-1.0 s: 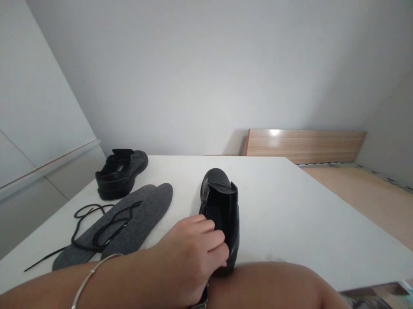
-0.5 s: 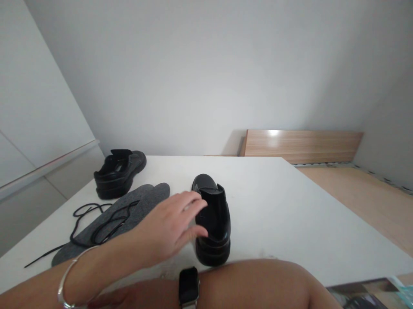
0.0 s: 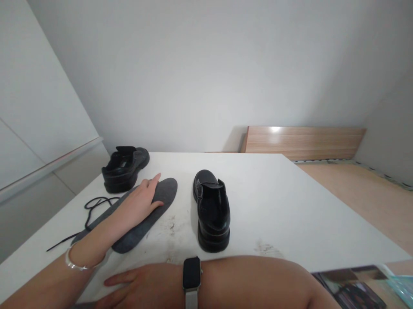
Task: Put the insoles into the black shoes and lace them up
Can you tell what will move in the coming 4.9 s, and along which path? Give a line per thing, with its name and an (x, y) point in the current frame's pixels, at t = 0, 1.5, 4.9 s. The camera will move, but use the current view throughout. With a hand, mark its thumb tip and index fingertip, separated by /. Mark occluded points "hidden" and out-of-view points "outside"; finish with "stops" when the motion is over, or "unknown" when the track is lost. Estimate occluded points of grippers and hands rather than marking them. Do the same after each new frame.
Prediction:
black leather shoe: (212, 210) (216, 212) (190, 213)
gray felt insole: (147, 218) (216, 192) hidden
left hand: (162, 199)/(161, 178) (216, 194)/(217, 180) (196, 193)/(206, 192)

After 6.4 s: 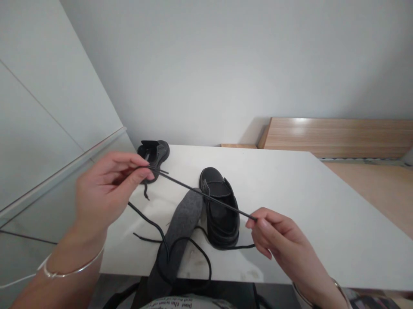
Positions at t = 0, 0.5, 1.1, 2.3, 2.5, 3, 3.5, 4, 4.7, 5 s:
gray felt insole: (177, 240) (177, 240) (159, 214) (141, 202) stops
black shoelace: (203, 195) (235, 209) (221, 229) (222, 250) (213, 226) (235, 183) (182, 207) (179, 201) (203, 171) (206, 163)
black shoelace: (177, 249) (185, 249) (168, 231) (136, 205) stops
left hand: (151, 167)/(146, 163) (181, 194)/(186, 196) (170, 219)/(170, 210) (195, 260)/(205, 221) (177, 229)/(186, 235) (97, 177)/(93, 147) (138, 163)/(157, 167) (111, 153)/(123, 154) (81, 145)/(89, 149) (45, 123)/(86, 134)
right hand: (255, 215)/(244, 226) (289, 210)/(280, 217) (286, 213)/(274, 219) (223, 249)/(216, 256) (247, 231)/(243, 232) unknown

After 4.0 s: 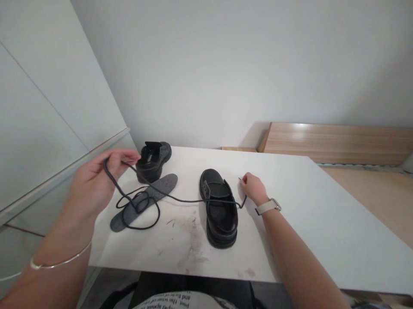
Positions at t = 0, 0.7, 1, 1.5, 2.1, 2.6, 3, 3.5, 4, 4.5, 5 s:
black shoelace: (181, 200) (203, 172) (205, 165) (208, 178) (212, 177) (213, 178) (214, 178) (214, 178) (215, 178) stops
left hand: (120, 152)/(131, 154) (90, 144)/(97, 149) (59, 123)/(96, 134) (156, 149)/(154, 155) (194, 178)/(195, 181) (203, 182)/(204, 185) (200, 183)/(207, 184) (203, 183)/(203, 184) (203, 181)/(206, 182) (201, 186)/(210, 183) (209, 181)/(213, 184)
right hand: (241, 180)/(245, 180) (322, 183)/(329, 186) (328, 171)/(320, 170) (276, 166)/(279, 168) (232, 183)/(230, 183) (228, 183)/(227, 184) (228, 183)/(227, 184) (228, 181)/(226, 183) (227, 182)/(224, 184) (231, 188)/(220, 178) (227, 182)/(221, 185)

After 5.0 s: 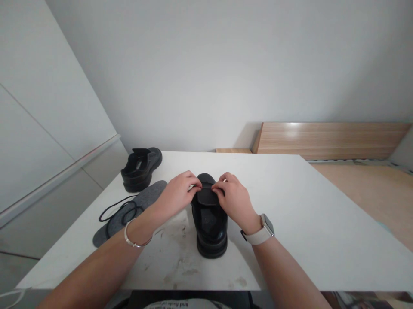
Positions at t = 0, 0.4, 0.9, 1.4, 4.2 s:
black shoelace: (206, 185) (202, 179) (199, 185) (195, 187) (175, 131)
left hand: (198, 187)/(203, 191) (203, 185)/(192, 177) (204, 191)/(191, 181) (193, 183)/(194, 184) (207, 140)/(201, 129)
right hand: (216, 187)/(211, 190) (203, 184)/(202, 184) (201, 188)/(201, 188) (205, 187)/(204, 187) unknown

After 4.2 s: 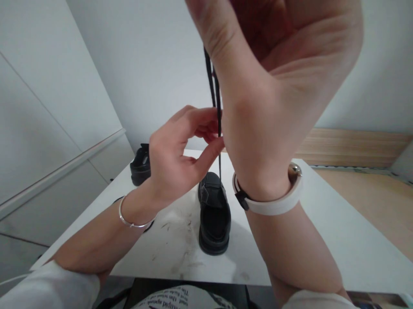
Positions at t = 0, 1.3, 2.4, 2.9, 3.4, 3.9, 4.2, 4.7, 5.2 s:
black shoelace: (219, 129) (215, 186) (213, 187) (212, 186) (213, 187) (212, 186) stops
left hand: (229, 139)/(228, 128) (143, 154)/(145, 152) (200, 188)/(201, 190) (200, 188)/(202, 191) (200, 190)/(202, 191) (197, 190)/(201, 191) (197, 189)/(201, 192) (199, 190)/(201, 191) (211, 196)/(209, 188)

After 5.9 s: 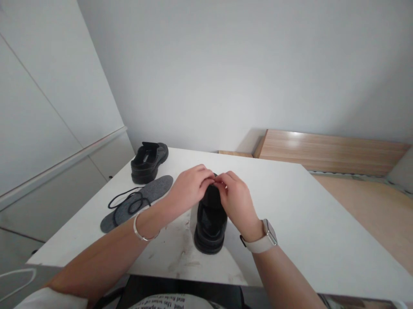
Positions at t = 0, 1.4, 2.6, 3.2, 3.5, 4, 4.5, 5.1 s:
black shoelace: (214, 179) (215, 156) (214, 158) (217, 174) (213, 190) (214, 191) stops
left hand: (210, 179)/(213, 184) (210, 195)/(209, 180) (210, 193)/(208, 181) (226, 148)/(223, 156) (178, 144)/(185, 149) (184, 169)/(185, 170) (200, 194)/(199, 196) (204, 194)/(202, 195)
right hand: (219, 182)/(214, 184) (225, 108)/(223, 109) (230, 116)/(226, 114) (259, 125)/(261, 128) (289, 170)/(290, 172) (255, 190)/(253, 186) (224, 198)/(221, 201) (223, 199)/(218, 200)

